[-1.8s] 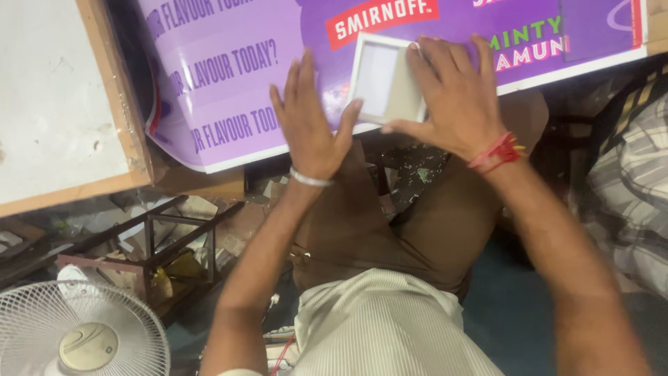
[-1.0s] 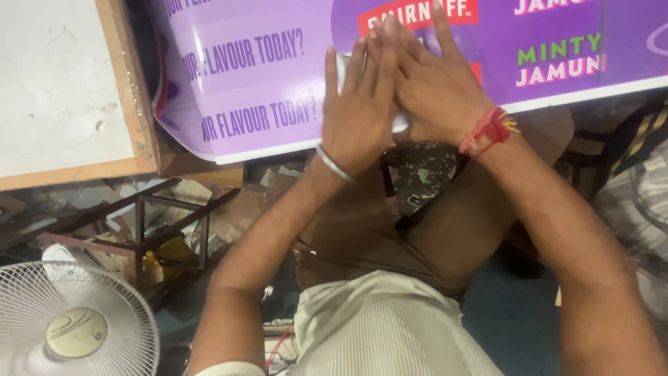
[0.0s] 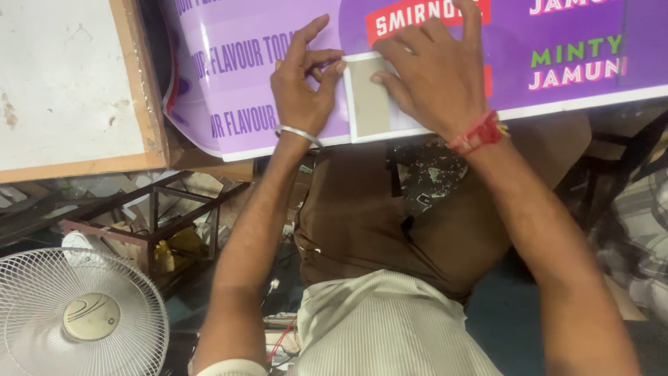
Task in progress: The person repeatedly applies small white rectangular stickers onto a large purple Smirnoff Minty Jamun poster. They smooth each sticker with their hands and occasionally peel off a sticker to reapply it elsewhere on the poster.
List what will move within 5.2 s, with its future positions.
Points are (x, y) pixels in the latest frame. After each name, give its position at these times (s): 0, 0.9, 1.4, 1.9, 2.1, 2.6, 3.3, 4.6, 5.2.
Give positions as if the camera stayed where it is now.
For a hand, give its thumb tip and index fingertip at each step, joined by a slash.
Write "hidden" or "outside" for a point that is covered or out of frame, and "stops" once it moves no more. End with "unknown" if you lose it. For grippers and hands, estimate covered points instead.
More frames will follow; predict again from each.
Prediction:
small white cardboard box tray: (386, 95) (383, 94) (373, 105) (394, 102) (398, 100) (407, 102) (391, 108) (392, 128) (399, 125)
left hand: (347, 63)/(324, 18) (349, 58)/(330, 13) (349, 60)/(331, 20) (357, 55)/(340, 6) (364, 53)/(346, 2) (366, 50)/(367, 20) (364, 61)/(366, 46) (368, 120)/(373, 66) (386, 177)/(358, 79)
right hand: (378, 83)/(386, 56) (361, 53)/(375, 56) (358, 63)/(365, 60) (374, 58)/(377, 47) (377, 49)/(388, 37) (376, 51)/(377, 20) (377, 82)/(380, 66) (403, 50)/(404, 37) (403, 53)/(402, 53)

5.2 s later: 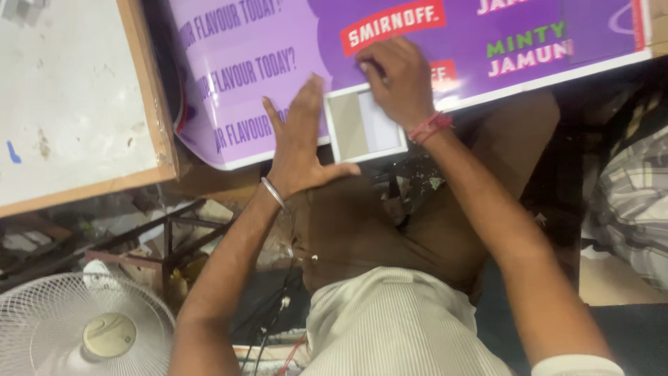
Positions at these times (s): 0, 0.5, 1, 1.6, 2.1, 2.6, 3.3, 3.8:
small white cardboard box tray: (365, 122) (314, 9) hidden hidden hidden hidden hidden hidden
left hand: (360, 169)/(323, 86) (316, 71)/outside outside (405, 12)/outside (404, 13)/outside (399, 10)/outside (400, 11)/outside (411, 12)/outside
right hand: (359, 61)/(359, 61) (400, 39)/(404, 25) (407, 35)/(401, 29) (411, 36)/(403, 31) (409, 37)/(402, 32) (402, 44)/(398, 39) (392, 56)/(387, 49) (396, 61)/(396, 53)

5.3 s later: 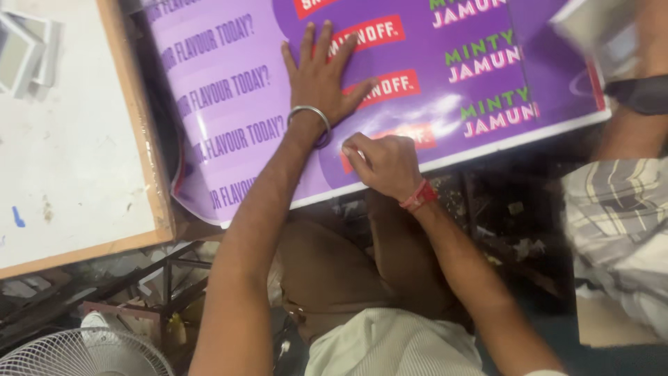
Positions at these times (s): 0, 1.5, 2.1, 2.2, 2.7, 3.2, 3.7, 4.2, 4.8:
small white cardboard box tray: (603, 33) (371, 139) (353, 145) (356, 147) (349, 140) (326, 148) (321, 158) (315, 158) (325, 159)
left hand: (373, 88)/(350, 39) (343, 123)/(336, 90) (378, 162)/(301, 116) (373, 158)/(295, 118) (357, 165)/(312, 125) (331, 189)/(290, 164) (294, 147)/(257, 117) (325, 172)/(288, 141) (332, 174)/(280, 154)
right hand: (348, 150)/(349, 150) (385, 192)/(351, 135) (374, 172)/(348, 108) (371, 169)/(347, 110) (348, 169)/(343, 108) (340, 179)/(343, 129) (357, 203)/(329, 161) (360, 175)/(311, 122) (351, 173)/(308, 125)

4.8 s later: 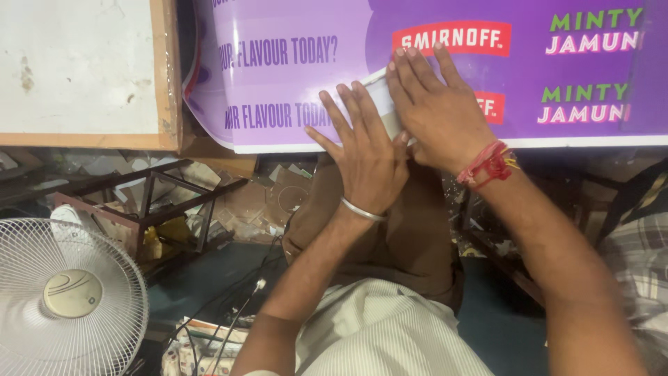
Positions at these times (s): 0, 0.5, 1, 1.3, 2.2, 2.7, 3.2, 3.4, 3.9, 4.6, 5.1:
small white cardboard box tray: (395, 109) (386, 117) (419, 129) (402, 136) (387, 148) (393, 147) (395, 147) (395, 147) (391, 148) (388, 142) (375, 126)
left hand: (405, 127)/(355, 88) (388, 138)/(337, 90) (423, 140)/(441, 67) (419, 139)/(386, 79) (338, 126)/(349, 111) (347, 119)/(349, 69) (351, 119)/(349, 61) (352, 119)/(352, 60) (351, 118)/(354, 112) (396, 164)/(358, 101) (360, 167)/(317, 131)
right hand: (417, 133)/(394, 64) (384, 167)/(402, 77) (425, 179)/(429, 74) (424, 179)/(404, 91) (404, 189)/(407, 104) (413, 189)/(376, 110) (422, 184)/(361, 110) (423, 185)/(363, 109) (416, 185)/(365, 98) (407, 170)/(382, 109) (380, 174)/(400, 105)

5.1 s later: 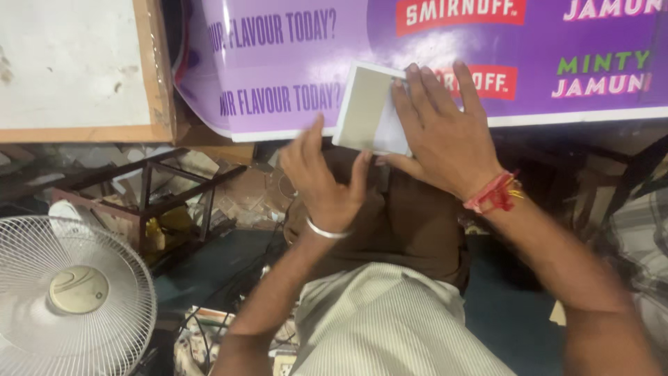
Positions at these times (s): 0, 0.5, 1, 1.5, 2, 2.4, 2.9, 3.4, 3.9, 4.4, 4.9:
small white cardboard box tray: (380, 111) (401, 105) (401, 103) (397, 109) (404, 106) (403, 108) (400, 134) hidden hidden hidden hidden
left hand: (366, 155)/(319, 119) (395, 105)/(333, 43) (357, 106)/(327, 51) (359, 114)/(348, 95) (415, 148)/(349, 83) (416, 126)/(361, 63) (406, 178)/(392, 96) (461, 56)/outside (455, 123)/(451, 55) (458, 117)/(442, 59) (459, 119)/(443, 60)
right hand: (386, 161)/(406, 87) (380, 195)/(405, 151) (418, 77)/(411, 17) (407, 75)/(397, 73) (402, 76)/(401, 65) (406, 73)/(406, 67) (437, 59)/outside (465, 16)/outside (459, 24)/(457, 12) (445, 42)/(447, 35) (432, 44)/(436, 41)

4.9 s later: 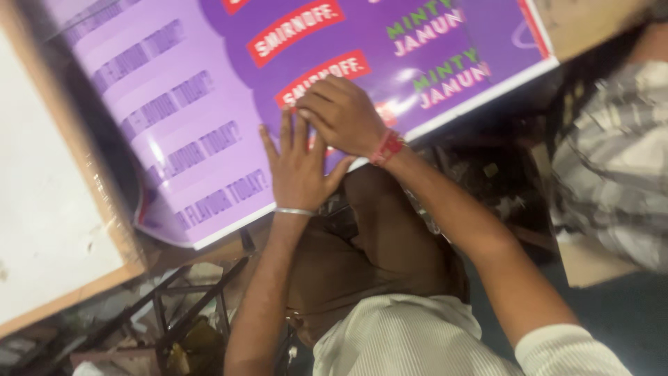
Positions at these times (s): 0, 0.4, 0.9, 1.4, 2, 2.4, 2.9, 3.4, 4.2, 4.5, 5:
left hand: (352, 155)/(317, 117) (347, 155)/(315, 116) (348, 153)/(315, 115) (348, 153)/(312, 111) (349, 159)/(307, 108) (349, 169)/(317, 123) (344, 171)/(333, 148) (352, 173)/(341, 145) (353, 179)/(341, 149) (358, 180)/(346, 153) (383, 207)/(374, 222)
right hand: (298, 112)/(301, 108) (296, 110)/(295, 107) (294, 107)/(294, 105) (295, 106)/(292, 102) (291, 131)/(290, 112) (303, 131)/(300, 120) (339, 158)/(332, 141) (352, 175)/(343, 144) (353, 177)/(345, 151) (360, 178)/(349, 158) (357, 175)/(352, 176)

